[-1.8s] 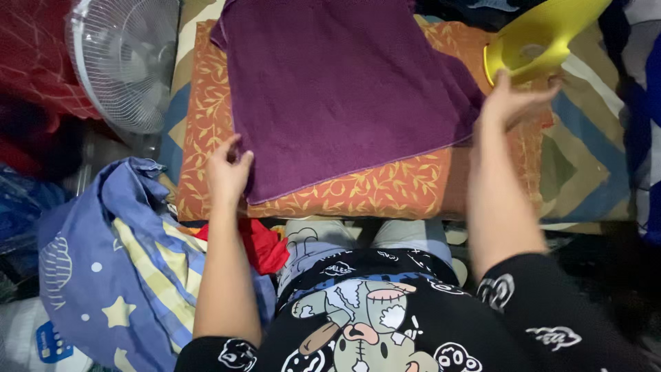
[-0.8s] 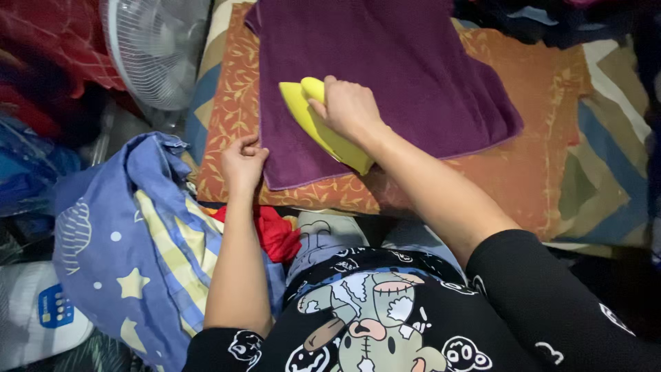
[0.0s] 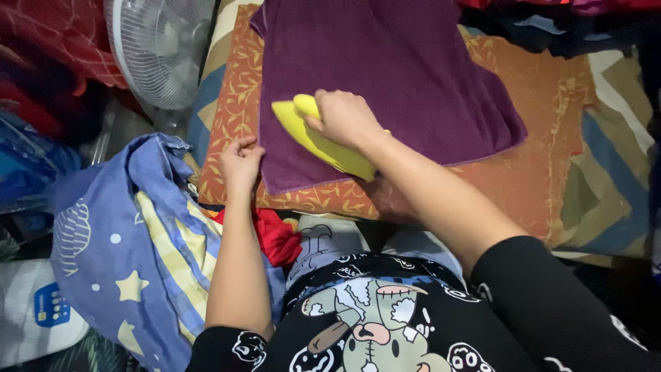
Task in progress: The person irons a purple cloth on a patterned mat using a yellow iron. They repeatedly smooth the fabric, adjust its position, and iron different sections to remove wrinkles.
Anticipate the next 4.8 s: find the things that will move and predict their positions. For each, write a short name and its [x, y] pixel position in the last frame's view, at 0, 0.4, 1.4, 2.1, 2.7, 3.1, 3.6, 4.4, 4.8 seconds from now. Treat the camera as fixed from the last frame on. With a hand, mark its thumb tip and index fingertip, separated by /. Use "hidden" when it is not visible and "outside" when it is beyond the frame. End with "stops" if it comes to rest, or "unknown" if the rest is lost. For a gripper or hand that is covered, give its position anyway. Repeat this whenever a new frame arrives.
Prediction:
yellow iron: [320, 137] [309, 145] [390, 121] [427, 142] [459, 127] [392, 165] [406, 151] [428, 180] [530, 154]
purple cloth: [378, 85] [376, 83] [373, 87] [375, 91] [356, 84] [364, 84] [355, 84] [357, 85] [349, 95]
left hand: [260, 150]/[255, 141] [234, 145]/[231, 142] [338, 148]/[316, 116] [376, 176]/[382, 161] [285, 168]/[283, 160] [288, 123]/[285, 97] [324, 147]/[318, 141] [321, 174]/[321, 169] [401, 172]/[401, 168]
right hand: [308, 120]/[324, 108] [296, 139]/[308, 125] [392, 95]/[406, 85] [428, 121]/[445, 115] [461, 110]/[473, 97] [392, 162]/[400, 143] [400, 146]/[410, 132] [422, 165]/[432, 151] [532, 138]/[552, 129]

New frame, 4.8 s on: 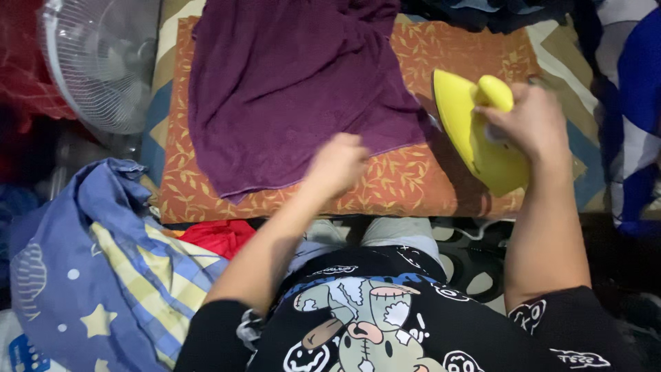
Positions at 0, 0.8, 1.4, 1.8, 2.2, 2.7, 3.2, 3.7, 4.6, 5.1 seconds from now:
yellow iron: [479, 129] [478, 134] [331, 114] [368, 160] [356, 135] [361, 143] [420, 156] [352, 151] [371, 165] [393, 177]
purple cloth: [297, 95] [305, 96] [292, 102] [291, 102] [293, 100] [293, 98] [286, 99] stops
left hand: [362, 164]/[362, 160] [327, 184]/[343, 166] [302, 202]/[298, 194] [294, 146]/[288, 142] [297, 134]/[271, 105] [288, 118]/[279, 117] [236, 136]/[219, 126] [301, 161]/[291, 141] [300, 161]/[290, 141] [347, 205]/[346, 190]
right hand: [478, 113]/[495, 102] [473, 119]/[486, 113] [326, 97]/[339, 84] [362, 147]/[378, 132] [354, 117]/[369, 105] [361, 126]/[376, 115] [415, 145]/[432, 133] [349, 142]/[364, 127] [368, 153]/[384, 141] [385, 164]/[401, 150]

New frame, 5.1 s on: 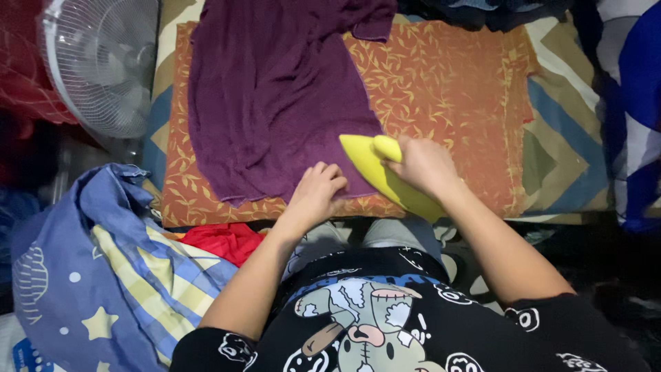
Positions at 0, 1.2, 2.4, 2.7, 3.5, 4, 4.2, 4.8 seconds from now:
yellow iron: [390, 175] [381, 146] [307, 107] [314, 127] [363, 121] [491, 101] [504, 87] [509, 89]
purple cloth: [281, 101] [274, 115] [267, 113] [261, 110] [262, 111] [269, 110] [289, 102] [298, 97]
left hand: [345, 203]/[343, 188] [155, 142]/[140, 131] [274, 147]/[275, 144] [276, 164]/[276, 162] [288, 152]/[286, 147] [393, 140]/[388, 135] [462, 178]/[460, 174] [419, 108]/[421, 102]
right hand: [382, 162]/[398, 147] [378, 135]/[388, 120] [298, 93]/[308, 76] [310, 125]/[309, 106] [358, 110]/[372, 94] [491, 92]/[518, 80] [506, 77]/[534, 62] [511, 77]/[535, 65]

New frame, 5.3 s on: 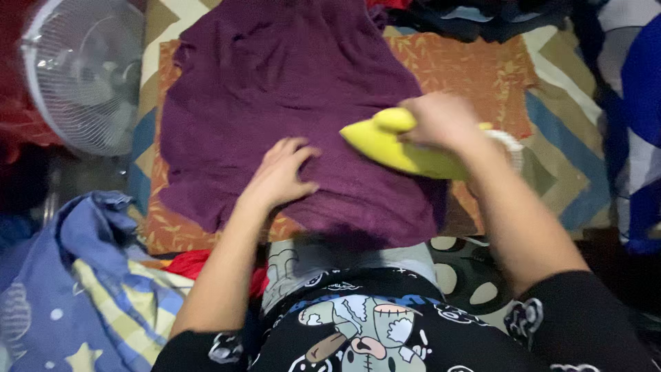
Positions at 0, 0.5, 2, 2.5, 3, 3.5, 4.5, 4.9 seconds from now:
yellow iron: [405, 145] [358, 152] [327, 152] [349, 145] [415, 146] [475, 124] [361, 142] [298, 183]
purple cloth: [294, 122] [290, 133] [285, 139] [283, 139] [291, 140] [315, 137] [312, 140] [322, 135]
left hand: [314, 185]/[316, 155] [295, 222]/[295, 209] [158, 188]/[135, 176] [206, 180]/[179, 161] [322, 183]/[313, 161] [414, 203]/[410, 196] [223, 241]/[201, 231] [224, 134]/[215, 142]
right hand: [404, 144]/[406, 115] [355, 150]/[355, 130] [323, 156]/[321, 132] [343, 143]/[347, 120] [412, 139]/[425, 120] [475, 121]/[495, 100] [356, 142]/[357, 120] [307, 184]/[300, 162]

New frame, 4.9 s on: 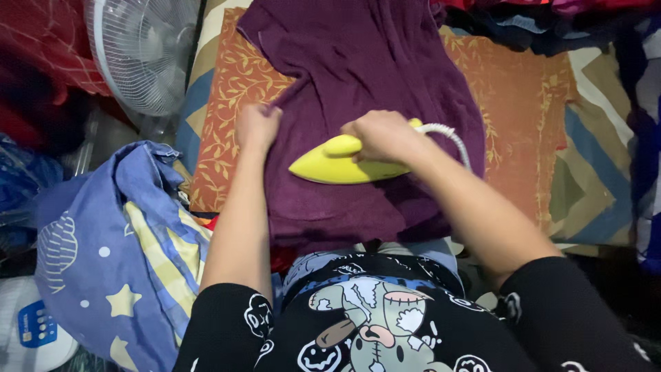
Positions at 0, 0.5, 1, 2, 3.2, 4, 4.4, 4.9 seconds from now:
yellow iron: [349, 161] [351, 154] [313, 147] [327, 152] [437, 111] [347, 127] [283, 133] [345, 130]
purple cloth: [367, 122] [360, 126] [354, 127] [352, 125] [347, 127] [351, 119] stops
left hand: [274, 108]/[263, 115] [251, 122]/[249, 98] [235, 188]/[204, 155] [236, 185]/[213, 153] [237, 124]/[224, 121] [226, 124]/[217, 99] [225, 159]/[185, 136] [234, 122]/[225, 90]
right hand: [358, 163]/[353, 141] [348, 153]/[357, 133] [302, 145]/[313, 126] [319, 151]/[328, 132] [422, 96]/[448, 83] [339, 121]/[328, 101] [265, 125]/[273, 104] [337, 126]/[338, 106]

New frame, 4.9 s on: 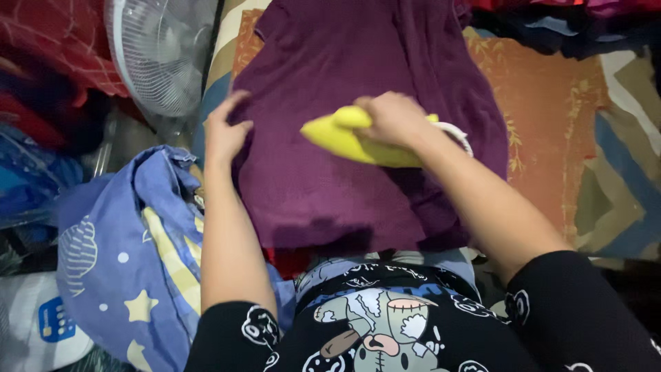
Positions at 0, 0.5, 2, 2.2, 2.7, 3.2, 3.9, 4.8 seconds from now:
yellow iron: [364, 137] [301, 140] [495, 98] [512, 102] [531, 101] [535, 108] [475, 138] [439, 159]
left hand: [250, 125]/[241, 93] [225, 125]/[218, 99] [255, 140]/[237, 126] [262, 132]/[224, 107] [389, 241]/[396, 230] [478, 234]/[479, 226] [283, 130]/[246, 122] [269, 126]/[257, 119]
right hand: [356, 133]/[357, 113] [297, 132]/[300, 114] [498, 79]/[529, 65] [514, 84]/[538, 71] [533, 84]/[559, 69] [537, 93]/[564, 77] [465, 121]/[480, 120] [439, 129]/[462, 128]

